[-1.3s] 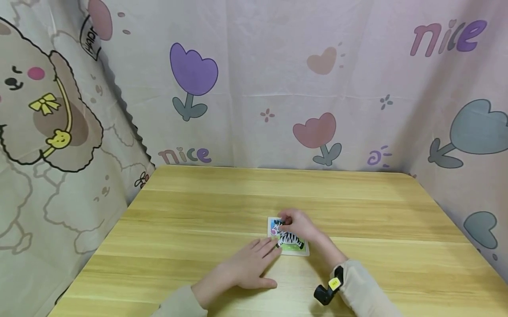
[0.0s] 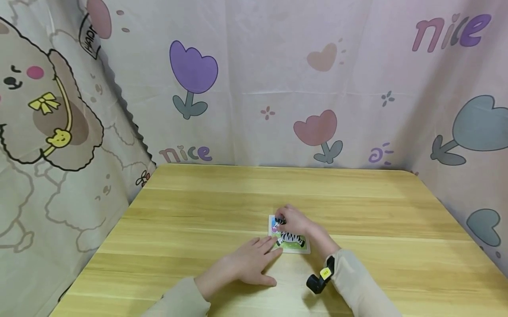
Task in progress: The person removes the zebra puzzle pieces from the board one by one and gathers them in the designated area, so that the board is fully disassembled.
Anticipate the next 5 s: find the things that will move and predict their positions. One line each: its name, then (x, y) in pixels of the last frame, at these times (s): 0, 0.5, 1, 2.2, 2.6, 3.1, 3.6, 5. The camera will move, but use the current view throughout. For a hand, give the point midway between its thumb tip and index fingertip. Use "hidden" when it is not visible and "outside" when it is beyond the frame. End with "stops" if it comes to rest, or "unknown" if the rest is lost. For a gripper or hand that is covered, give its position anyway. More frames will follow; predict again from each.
blue zebra-head puzzle piece: (277, 223) (277, 222) (277, 220) (324, 212) (319, 209) (318, 210) hidden (318, 210)
right hand: (271, 226) (272, 224) (274, 220) (320, 211) (317, 207) (317, 207) (298, 210) (276, 229)

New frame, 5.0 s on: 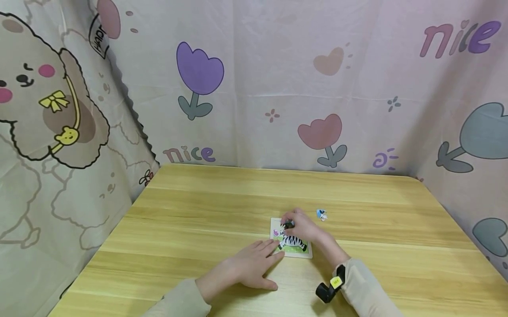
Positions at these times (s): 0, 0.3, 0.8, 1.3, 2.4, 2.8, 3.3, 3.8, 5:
zebra-mane and tree puzzle piece: (290, 225) (289, 225) (290, 223) (290, 223) (290, 222) (289, 220) (328, 209) (337, 213) hidden
right hand: (278, 232) (278, 231) (281, 226) (281, 225) (281, 223) (282, 220) (324, 207) (333, 212) (317, 213)

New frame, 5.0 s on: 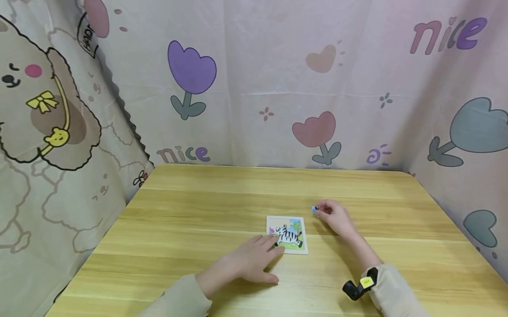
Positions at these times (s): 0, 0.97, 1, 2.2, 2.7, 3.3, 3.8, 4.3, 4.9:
sky and tree corner puzzle piece: (296, 225) (296, 225) (296, 225) (295, 224) (296, 223) (296, 223) (294, 220) (317, 215) (349, 213)
right hand: (312, 211) (293, 225) (293, 225) (292, 228) (293, 228) (293, 227) (293, 222) (318, 215) (348, 211)

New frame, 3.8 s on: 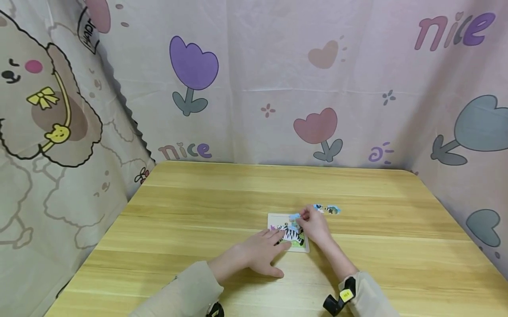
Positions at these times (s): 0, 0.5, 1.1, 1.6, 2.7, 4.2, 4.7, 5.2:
sky and tree corner puzzle piece: (296, 218) (319, 213) (351, 211) (348, 210) hidden (347, 210) stops
right hand: (294, 221) (319, 213) (350, 210) (348, 211) (338, 204) (275, 233) (277, 231) (283, 227)

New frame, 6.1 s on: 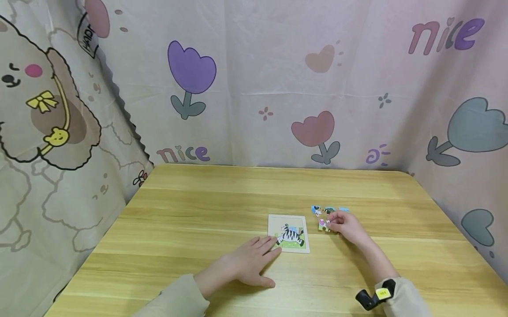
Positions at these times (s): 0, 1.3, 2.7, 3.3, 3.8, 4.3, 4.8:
striped zebra-body puzzle piece: (288, 233) (288, 233) (287, 232) (287, 230) (287, 230) (299, 228) (327, 225)
right hand: (324, 225) (320, 220) (284, 235) (285, 235) (285, 232) (298, 228) (327, 226)

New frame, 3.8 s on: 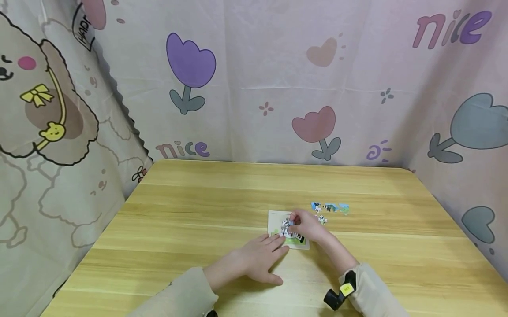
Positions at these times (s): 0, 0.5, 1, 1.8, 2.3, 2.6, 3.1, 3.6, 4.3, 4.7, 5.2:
striped zebra-body puzzle piece: (287, 227) (300, 225) (327, 222) (335, 221) stops
right hand: (285, 229) (298, 225) (327, 223) (334, 220) (333, 221) (332, 219) (307, 221) (296, 231) (297, 234) (297, 231) (303, 227)

